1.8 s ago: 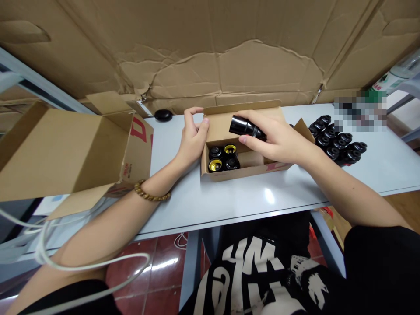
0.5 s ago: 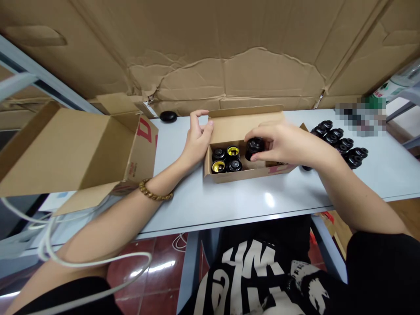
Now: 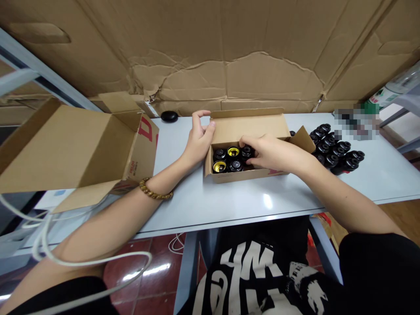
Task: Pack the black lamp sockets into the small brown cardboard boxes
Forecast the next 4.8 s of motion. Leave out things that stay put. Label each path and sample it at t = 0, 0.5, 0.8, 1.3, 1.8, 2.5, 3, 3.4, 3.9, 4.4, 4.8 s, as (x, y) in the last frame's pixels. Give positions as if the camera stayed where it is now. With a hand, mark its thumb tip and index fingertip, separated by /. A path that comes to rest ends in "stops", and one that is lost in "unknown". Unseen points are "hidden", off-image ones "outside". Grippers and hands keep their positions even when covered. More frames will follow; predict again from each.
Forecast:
black lamp socket with red switch: hidden hidden hidden (293, 131) (282, 135) (258, 145) (259, 144) (256, 144) (261, 145) (263, 137) (269, 136)
right hand: (250, 160)/(241, 151) (293, 112)/(295, 113) (298, 133)/(289, 125) (287, 143)/(284, 140) unknown

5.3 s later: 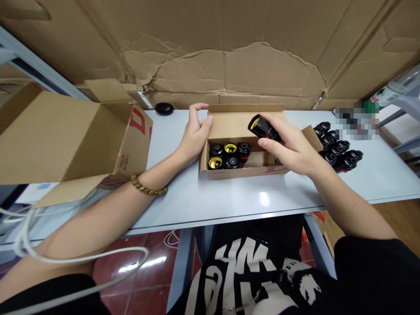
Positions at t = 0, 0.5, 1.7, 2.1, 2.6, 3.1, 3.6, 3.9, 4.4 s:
black lamp socket with red switch: (264, 130) (264, 135) (265, 132) (264, 133) (262, 136) (262, 143) (252, 159) (247, 162) (247, 162)
right hand: (257, 140)/(248, 119) (257, 145)/(248, 127) (255, 142)/(249, 123) (255, 148)/(254, 121) (258, 150)/(265, 130) (257, 159)/(253, 140) (248, 165)/(247, 157) (246, 165)/(243, 161) (325, 119)/(327, 121)

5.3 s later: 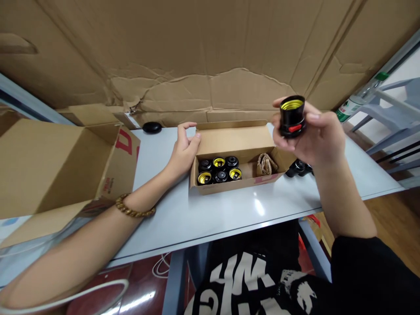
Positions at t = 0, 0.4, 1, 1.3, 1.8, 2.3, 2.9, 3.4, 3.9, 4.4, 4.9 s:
black lamp socket with red switch: (292, 117) (260, 144) (255, 146) (252, 148) (257, 145) (261, 139) (262, 139) (261, 142) (256, 145) (252, 150) (246, 164)
right hand: (295, 125)/(278, 109) (247, 163)/(254, 142) (245, 156)/(249, 145) (243, 158)/(251, 152) (246, 155)/(253, 145) (247, 148)/(257, 140) (247, 147)/(254, 138) (248, 154)/(259, 147) (243, 152)/(248, 145) (244, 159)/(245, 149) (248, 168)/(240, 159)

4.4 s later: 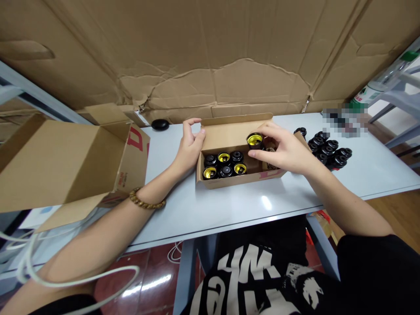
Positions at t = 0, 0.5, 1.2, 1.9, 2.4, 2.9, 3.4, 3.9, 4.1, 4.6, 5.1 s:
black lamp socket with red switch: (256, 144) (251, 158) stops
black lamp socket with red switch: hidden hidden hidden hidden (277, 115) (255, 134) (263, 125) (266, 126) (265, 125) (271, 117) (260, 135)
right hand: (248, 153)/(250, 143) (253, 163)/(245, 153) (252, 160)/(251, 151) (289, 137)/(289, 135) (277, 119)/(267, 109) (248, 144)/(247, 134) (253, 131)/(256, 130) (251, 133)/(256, 127) (254, 132)/(252, 122) (263, 125)/(256, 122) (253, 144)/(244, 133)

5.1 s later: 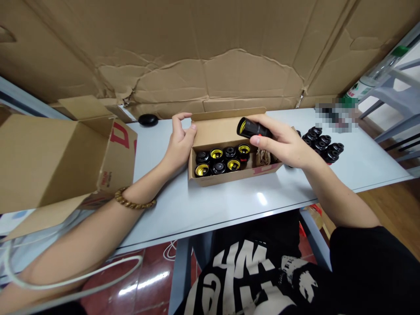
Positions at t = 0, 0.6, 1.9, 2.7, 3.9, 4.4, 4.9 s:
black lamp socket with red switch: (254, 130) (262, 139) (247, 161) stops
black lamp socket with red switch: hidden hidden hidden hidden (273, 160) (278, 131) (263, 122)
right hand: (246, 139)/(237, 128) (257, 156)/(258, 133) (242, 164)/(252, 161) (284, 139)/(285, 141) (263, 150)/(262, 154) (267, 106)/(261, 128) (253, 124)/(256, 118)

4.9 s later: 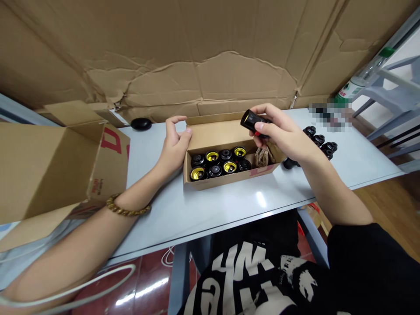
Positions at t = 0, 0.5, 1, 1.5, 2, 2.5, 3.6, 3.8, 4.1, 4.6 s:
black lamp socket with red switch: (256, 124) (266, 115) (265, 116) (261, 121) (262, 126) (264, 123) (256, 146) (255, 147) (258, 146) (252, 151)
right hand: (247, 126)/(250, 120) (246, 121)/(251, 114) (245, 125)/(249, 110) (250, 125)/(244, 114) (252, 136)/(245, 118) (254, 131)/(246, 116) (250, 149)/(249, 147) (252, 151)/(249, 150) (257, 150)/(251, 150) (253, 154)/(249, 151)

